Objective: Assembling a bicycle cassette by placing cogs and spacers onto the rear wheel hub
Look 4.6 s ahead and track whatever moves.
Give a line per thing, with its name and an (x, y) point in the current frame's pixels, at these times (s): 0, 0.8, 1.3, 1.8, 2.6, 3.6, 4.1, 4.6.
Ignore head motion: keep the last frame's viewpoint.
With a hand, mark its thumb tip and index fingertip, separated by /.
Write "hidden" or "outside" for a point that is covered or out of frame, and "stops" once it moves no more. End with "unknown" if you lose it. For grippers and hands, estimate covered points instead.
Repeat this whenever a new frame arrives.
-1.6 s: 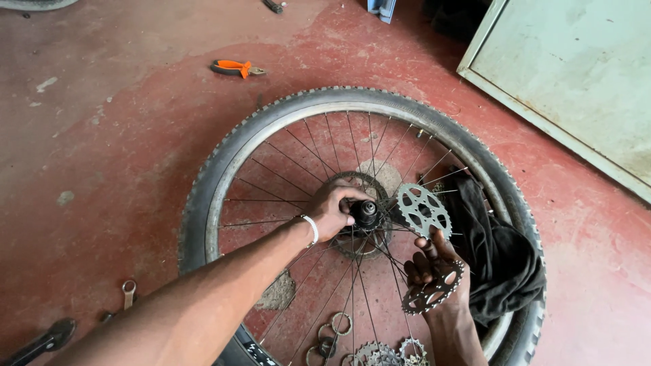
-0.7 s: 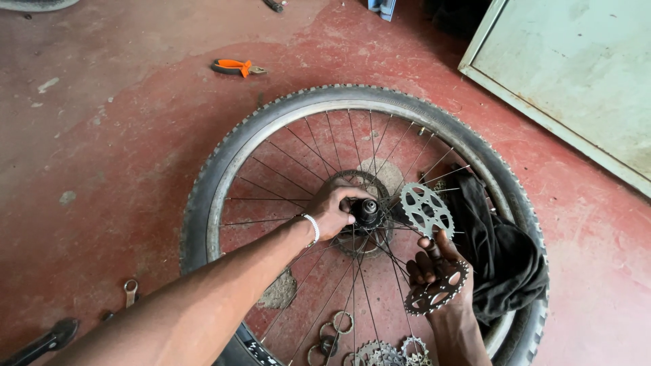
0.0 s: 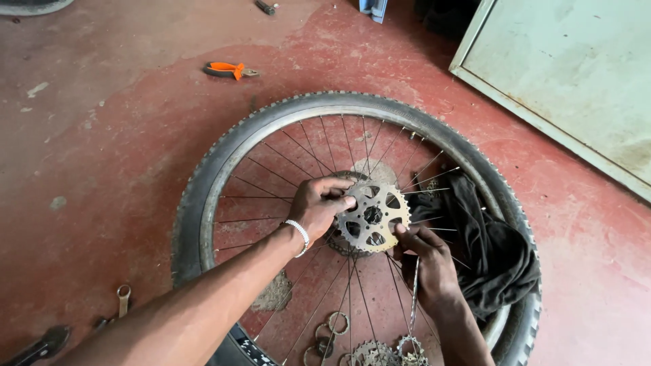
large silver cassette cog: (372, 216) (374, 214) (373, 213) (370, 214) (319, 228) (336, 227) (361, 230) (372, 210)
smaller silver cassette cog: (415, 293) (417, 281) (417, 287) (417, 294) (412, 319) (402, 317) (424, 312) (413, 315)
left hand: (354, 203)/(351, 186) (355, 206)/(346, 198) (353, 198)/(352, 188) (351, 191)/(353, 184) (311, 154)/(356, 186) (342, 155)/(375, 190) (362, 198)/(367, 188) (359, 208)/(349, 182)
right hand: (397, 226)/(403, 243) (413, 222)/(404, 229) (407, 227)/(402, 238) (403, 228)/(396, 235) (361, 248)/(358, 269) (361, 246)/(361, 257) (400, 228)/(397, 245) (382, 241)/(371, 238)

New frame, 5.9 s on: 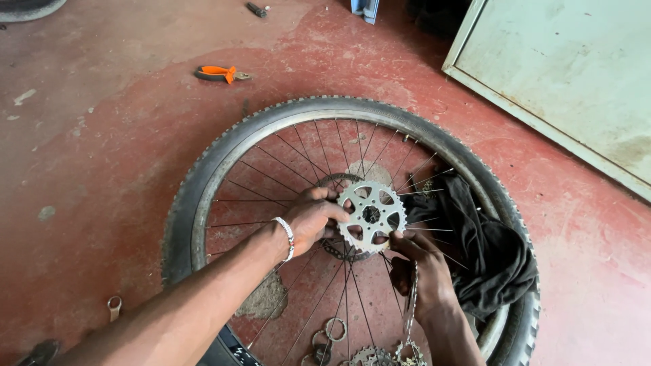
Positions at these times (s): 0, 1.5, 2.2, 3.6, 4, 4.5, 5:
large silver cassette cog: (371, 216) (360, 205) stops
smaller silver cassette cog: (411, 303) (400, 268) (399, 266) (400, 293) (404, 299) (401, 291) (395, 273)
left hand: (347, 221)/(345, 202) (362, 217)/(346, 199) (356, 212)/(331, 195) (351, 212)/(334, 195) (344, 201)/(340, 192) (351, 213)/(334, 194) (348, 210)/(332, 197)
right hand: (394, 232)/(395, 238) (390, 207)/(390, 209) (391, 203)/(392, 205) (385, 222)/(385, 227) (380, 231)/(381, 235) (369, 222)/(386, 203) (382, 210)/(389, 214)

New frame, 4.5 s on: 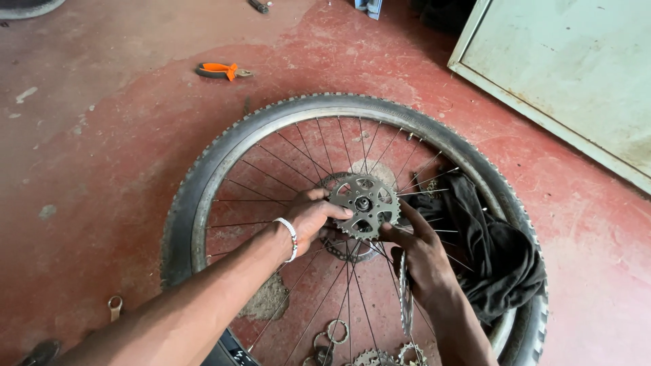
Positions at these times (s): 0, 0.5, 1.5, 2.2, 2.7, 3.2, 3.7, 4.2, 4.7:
smaller silver cassette cog: (405, 294) (398, 274) (394, 274) (394, 278) (393, 290) (392, 291) (386, 295) stops
left hand: (354, 213)/(336, 193) (350, 210)/(333, 196) (349, 201)/(338, 203) (354, 203)/(344, 201) (348, 195)/(332, 188) (346, 188)/(334, 184) (344, 187)/(337, 184) (345, 187)/(338, 186) (339, 198)/(330, 192)
right hand: (372, 223)/(390, 203) (385, 210)/(392, 214) (379, 212)/(388, 204) (379, 216)/(390, 212) (375, 234)/(379, 228) (372, 227)/(379, 232) (365, 230)/(372, 236) (370, 229)/(378, 232) (372, 232)/(378, 238)

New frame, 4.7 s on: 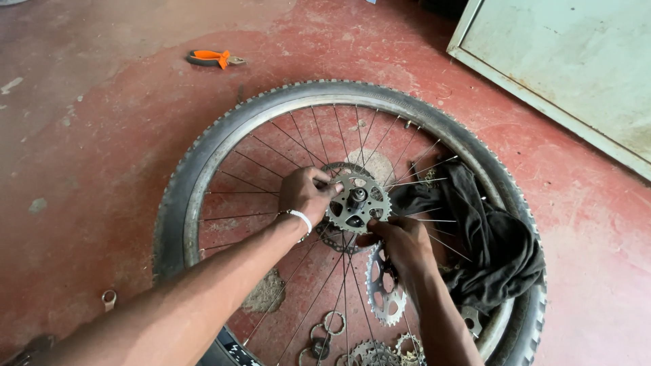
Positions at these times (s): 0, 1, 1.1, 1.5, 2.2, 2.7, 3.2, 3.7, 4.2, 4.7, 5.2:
smaller silver cassette cog: (386, 284) (384, 277) (389, 285) (385, 308) (382, 320) (384, 328) (384, 328) (384, 311) (400, 298) (384, 263) (382, 256)
thin metal spacer ring: (334, 322) (334, 322) (334, 322) (334, 322) (331, 323) (345, 287) (362, 240) (368, 229) (364, 217) (361, 196) (360, 195)
thin metal spacer ring: (319, 333) (319, 333) (319, 333) hidden hidden hidden (356, 246) (332, 234) (328, 226) hidden hidden
left hand: (336, 188)/(327, 182) (379, 235)/(361, 242) (352, 278)/(339, 293) (318, 335)/(319, 331) (320, 333)/(329, 325) (335, 291)/(332, 289) (357, 244)/(350, 239) (335, 216)/(339, 213) (354, 212)/(348, 217) (351, 196)/(346, 199) (350, 197)/(345, 198)
right hand: (370, 223)/(376, 228) (399, 224)/(391, 242) (394, 231)/(386, 249) (390, 249)/(378, 265) (392, 258)/(379, 273) (394, 261)/(380, 276) (373, 248)/(368, 247) (376, 231)/(376, 229) (367, 220)/(372, 205) (364, 201)/(369, 192) (369, 200)/(369, 192)

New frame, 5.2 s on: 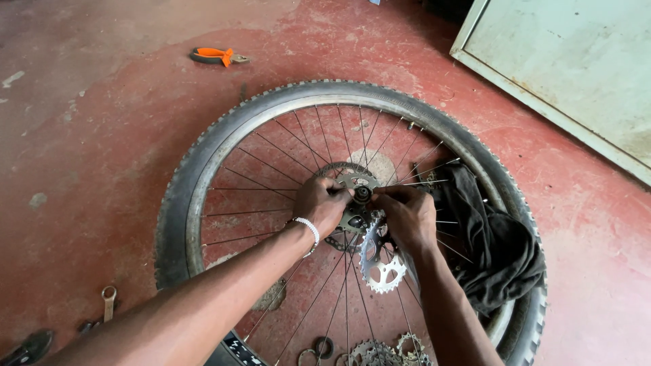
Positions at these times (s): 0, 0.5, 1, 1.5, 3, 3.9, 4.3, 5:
smaller silver cassette cog: (382, 255) (387, 251) (389, 251) (393, 257) (396, 249) (366, 214) (369, 213) (372, 211)
left hand: (352, 196)/(346, 197) (354, 195)/(350, 192) (356, 194)/(360, 183) (359, 211)/(357, 187) (382, 218)/(373, 231) (355, 194)/(349, 191) (356, 194)/(350, 191) (362, 194)/(354, 190)
right hand: (371, 198)/(371, 191) (375, 197)/(373, 190) (373, 193)/(371, 189) (373, 195)/(371, 189) (418, 198)/(411, 218) (384, 214)/(386, 214) (387, 211)/(386, 211) (395, 209)/(395, 207)

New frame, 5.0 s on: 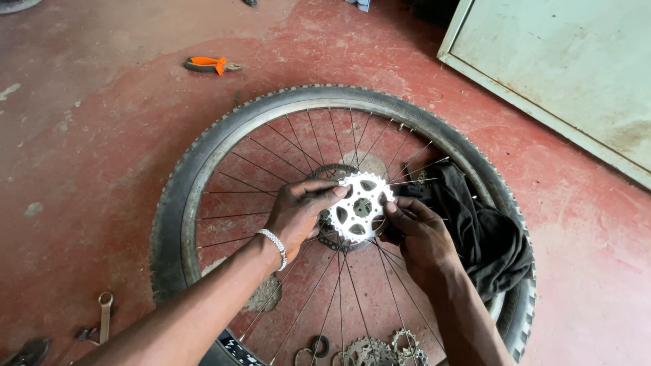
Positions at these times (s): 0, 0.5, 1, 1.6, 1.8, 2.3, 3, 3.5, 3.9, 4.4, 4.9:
smaller silver cassette cog: (361, 207) (360, 206) (361, 212) (361, 212) (361, 212) (359, 207) (352, 197) (352, 196) (353, 196) (360, 173) (364, 169)
left hand: (349, 190)/(343, 186) (347, 191)/(341, 187) (347, 194)/(344, 189) (350, 196)/(345, 191) (352, 197)/(346, 192) (348, 192)/(341, 185) (334, 183)/(333, 174) (331, 183)/(329, 175) (332, 183)/(331, 175) (341, 160)/(337, 154) (346, 164)/(341, 153)
right hand: (384, 205)/(384, 203) (383, 205)/(383, 202) (383, 196)/(380, 193) (383, 193)/(377, 199) (385, 199)/(380, 202) (387, 201)/(385, 196) (372, 193)/(379, 190) (369, 191)/(376, 188) (370, 193)/(374, 191) (383, 170)/(388, 161) (388, 181)/(395, 173)

